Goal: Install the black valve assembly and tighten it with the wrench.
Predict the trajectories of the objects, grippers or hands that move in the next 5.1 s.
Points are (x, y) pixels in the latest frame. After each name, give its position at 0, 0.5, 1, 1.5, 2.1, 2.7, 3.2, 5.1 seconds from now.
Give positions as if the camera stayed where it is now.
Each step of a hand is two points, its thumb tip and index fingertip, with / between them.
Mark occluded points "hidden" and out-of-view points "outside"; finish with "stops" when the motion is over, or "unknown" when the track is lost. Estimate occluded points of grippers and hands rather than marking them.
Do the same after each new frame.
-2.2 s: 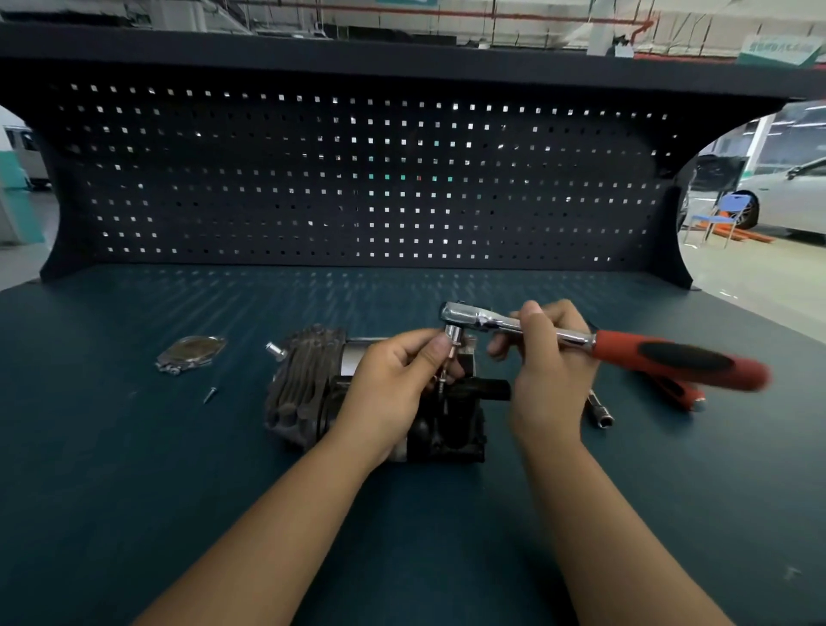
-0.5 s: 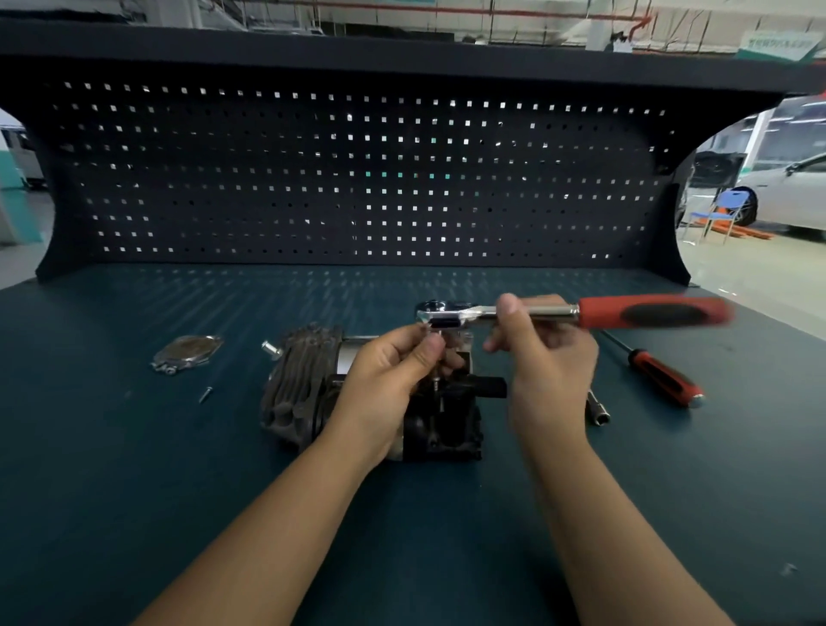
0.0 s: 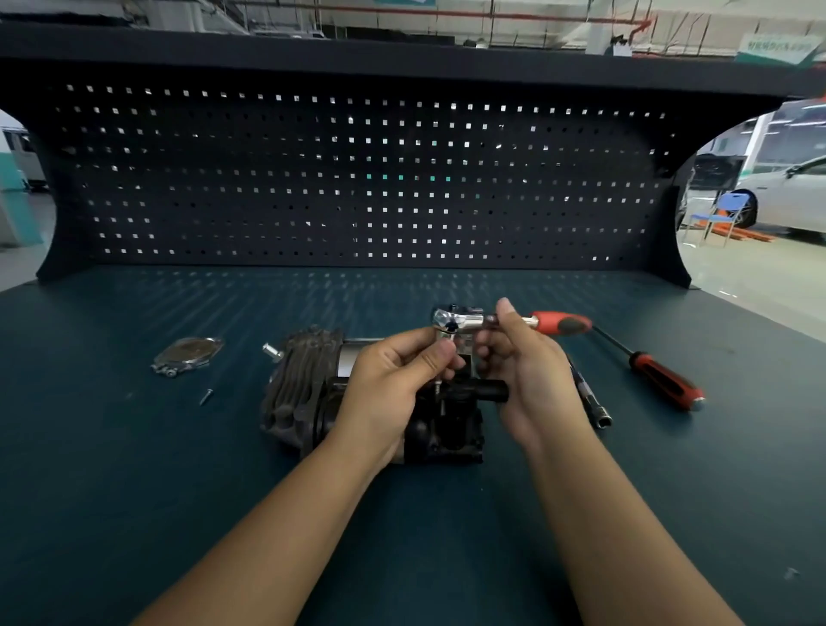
ratchet wrench with red handle: (523, 321) (525, 320) (485, 414) (516, 331) (461, 414) (573, 315) (537, 364) (496, 387)
left hand: (451, 345)/(468, 348) (454, 342)/(476, 349) (450, 355)/(457, 374) (464, 349)/(468, 342) (431, 366)/(440, 350) (449, 346)/(451, 343) (454, 345)/(447, 350) (450, 352)/(443, 350)
right hand: (497, 296)/(480, 319) (494, 299)/(476, 325) (435, 329)/(446, 327) (505, 309)/(490, 324) (408, 345)/(401, 332) (553, 293)/(549, 287) (460, 336)/(442, 335) (447, 346)/(425, 339)

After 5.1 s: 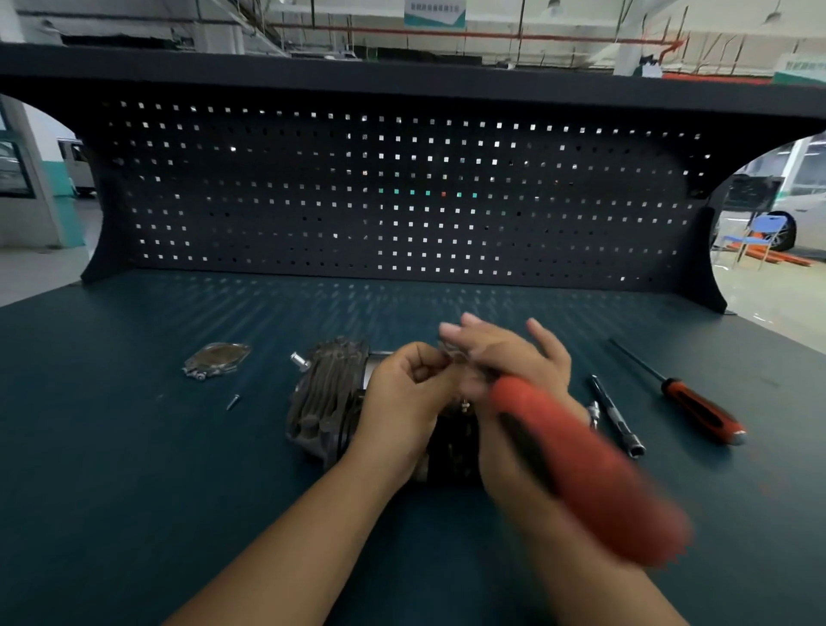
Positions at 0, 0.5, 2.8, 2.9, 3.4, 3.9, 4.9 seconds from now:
ratchet wrench with red handle: (532, 413) (603, 340) (612, 365) (607, 345) (546, 429) (566, 354) (602, 351)
right hand: (482, 368)/(460, 360) (584, 318)/(581, 324) (532, 343)/(574, 313) (579, 333)/(598, 321) (477, 367)/(458, 354) (571, 328)/(553, 329) (593, 327)/(604, 337)

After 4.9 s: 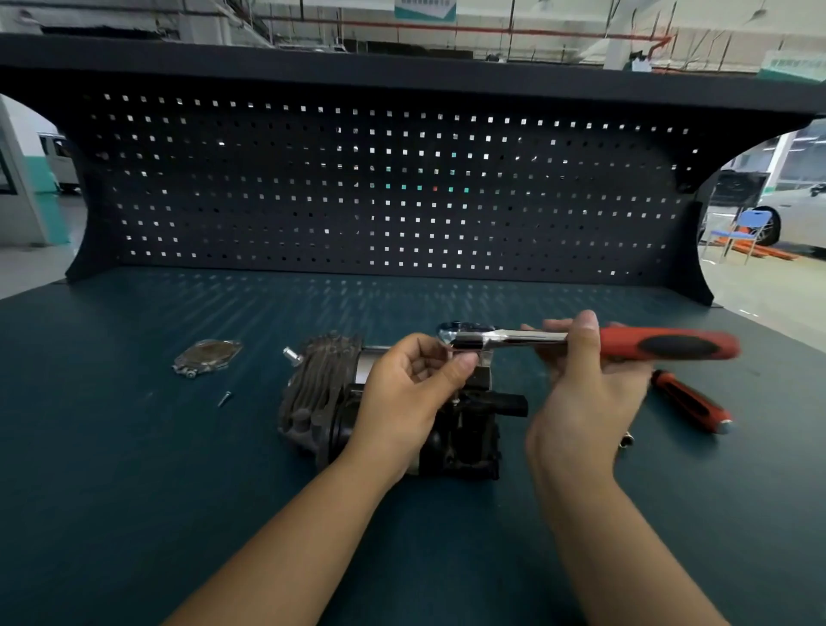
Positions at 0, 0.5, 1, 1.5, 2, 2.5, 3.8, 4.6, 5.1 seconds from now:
ratchet wrench with red handle: (594, 342) (556, 403) (602, 343) (607, 345) (604, 348) (572, 341) (569, 383) (561, 398) (598, 347)
left hand: (473, 359)/(461, 358) (476, 362)/(453, 361) (469, 355)/(452, 360) (468, 351)/(452, 363) (464, 356)/(449, 362) (463, 351)/(456, 361) (466, 354)/(447, 360) (460, 359)/(442, 365) (455, 358)/(449, 355)
right hand: (584, 318)/(595, 328) (495, 351)/(518, 342) (575, 314)/(589, 321) (558, 314)/(596, 297) (563, 315)/(599, 311) (561, 322)/(568, 315) (505, 338)/(533, 325) (501, 341)/(509, 336) (554, 317)/(578, 314)

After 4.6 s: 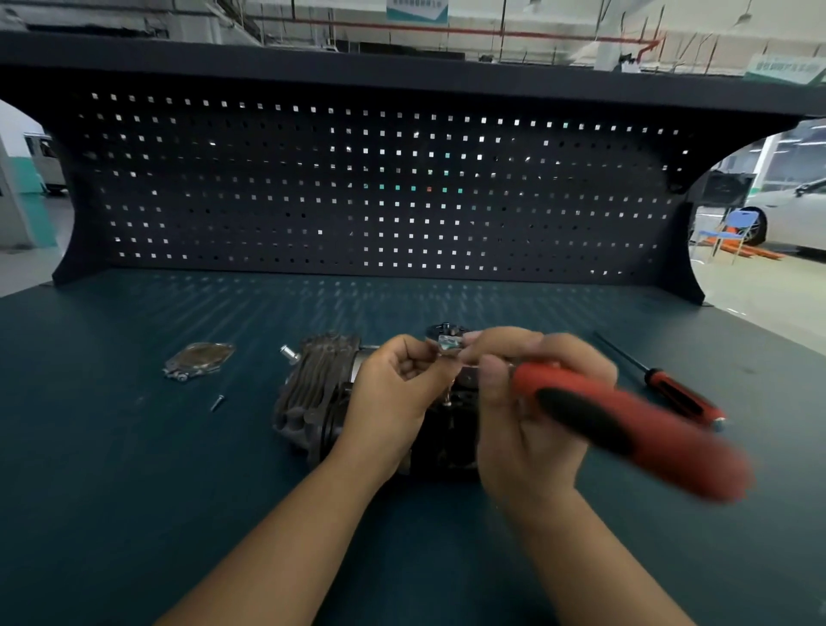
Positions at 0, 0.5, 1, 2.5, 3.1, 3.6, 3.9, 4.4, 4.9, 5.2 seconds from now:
ratchet wrench with red handle: (561, 398) (596, 346) (594, 345) (610, 370) (614, 372) (612, 373) (616, 344) (593, 329) (591, 330) (598, 329)
small silver screw: (217, 403) (217, 403) (217, 403) hidden hidden hidden hidden (494, 385) stops
left hand: (456, 359)/(439, 366) (452, 359)/(446, 356) (457, 353)/(447, 360) (283, 336)/(286, 331) (491, 371)/(501, 372) (495, 371)/(507, 371) (496, 380)/(504, 376) (481, 385)/(505, 375) (481, 386)/(497, 378) (481, 386)/(496, 379)
right hand: (500, 341)/(509, 336) (552, 316)/(576, 313) (558, 309)/(546, 330) (602, 347)/(616, 363) (599, 348)/(612, 364) (599, 348)/(611, 364) (608, 323)/(612, 335) (584, 303)/(582, 317) (578, 299)/(567, 313) (583, 297)/(569, 313)

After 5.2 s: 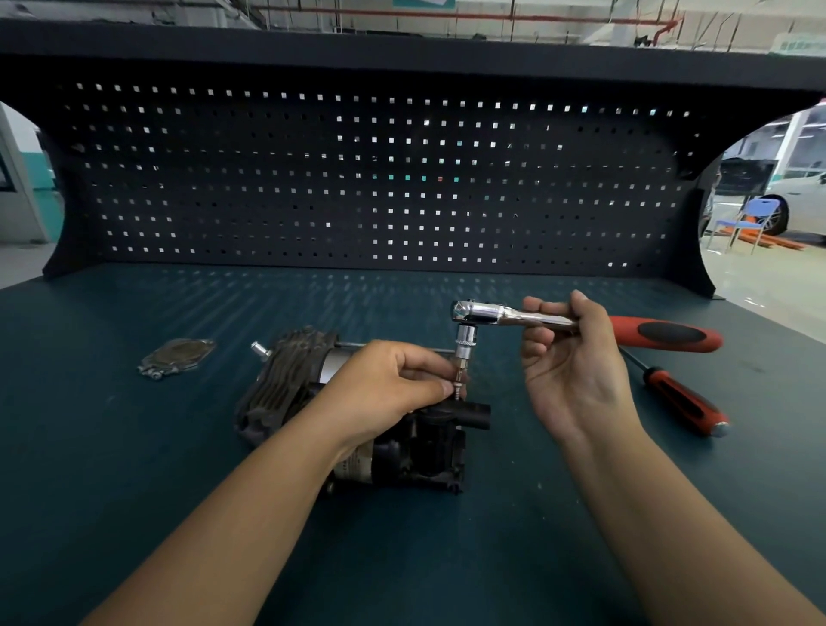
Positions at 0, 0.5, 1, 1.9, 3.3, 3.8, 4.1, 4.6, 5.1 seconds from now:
ratchet wrench with red handle: (581, 327) (601, 331) (598, 373) (558, 316) (544, 335) (557, 398) (609, 325) (617, 343) (602, 309)
left hand: (453, 389)/(467, 381) (452, 387)/(465, 377) (450, 387)/(469, 379) (469, 339)/(484, 347) (476, 340)/(491, 354) (490, 370)/(466, 363) (482, 348)/(472, 360) (478, 351)/(475, 350) (478, 344)/(460, 357)
right hand: (566, 291)/(549, 309) (570, 295)/(545, 313) (541, 293)/(509, 319) (554, 297)/(544, 302) (539, 312)/(510, 311) (470, 330)/(471, 317) (537, 298)/(524, 295) (541, 304)/(527, 311) (557, 282)/(545, 278)

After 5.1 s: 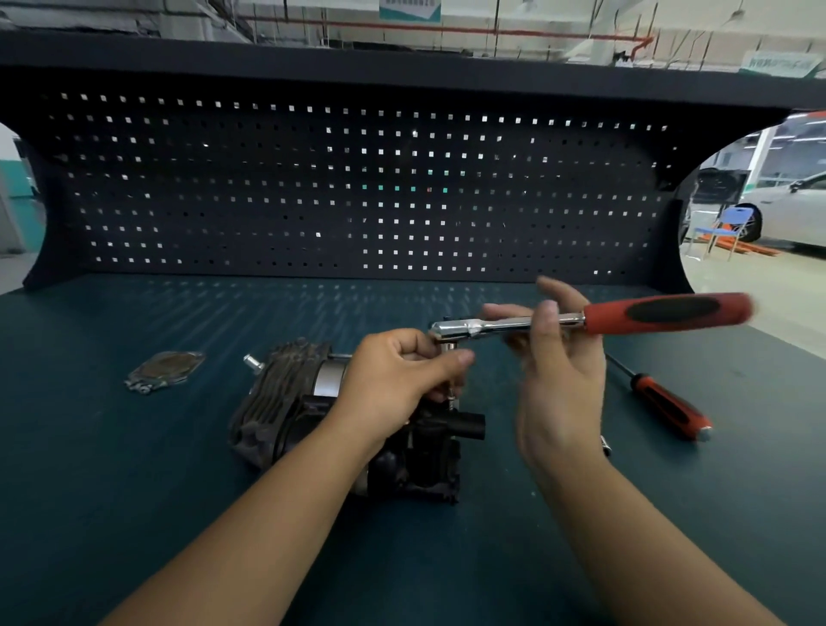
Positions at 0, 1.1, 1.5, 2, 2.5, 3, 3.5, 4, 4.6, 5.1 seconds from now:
ratchet wrench with red handle: (590, 319) (544, 342) (570, 351) (569, 328) (508, 337) (631, 352) (485, 337) (466, 337) (606, 349) (463, 334)
left hand: (471, 354)/(453, 367) (468, 349)/(476, 360) (471, 350)/(471, 366) (466, 352)/(469, 369) (470, 351)/(474, 366) (464, 351)/(466, 369) (467, 351)/(472, 358) (471, 356)/(477, 363) (468, 358)/(469, 382) (466, 352)/(476, 373)
right hand: (546, 293)/(535, 289) (576, 314)/(555, 315) (534, 353)/(609, 300) (608, 295)/(614, 296) (451, 324)/(475, 349) (426, 321)/(480, 347) (437, 327)/(451, 342) (447, 336)/(442, 343) (415, 321)/(479, 345) (445, 317)/(421, 317)

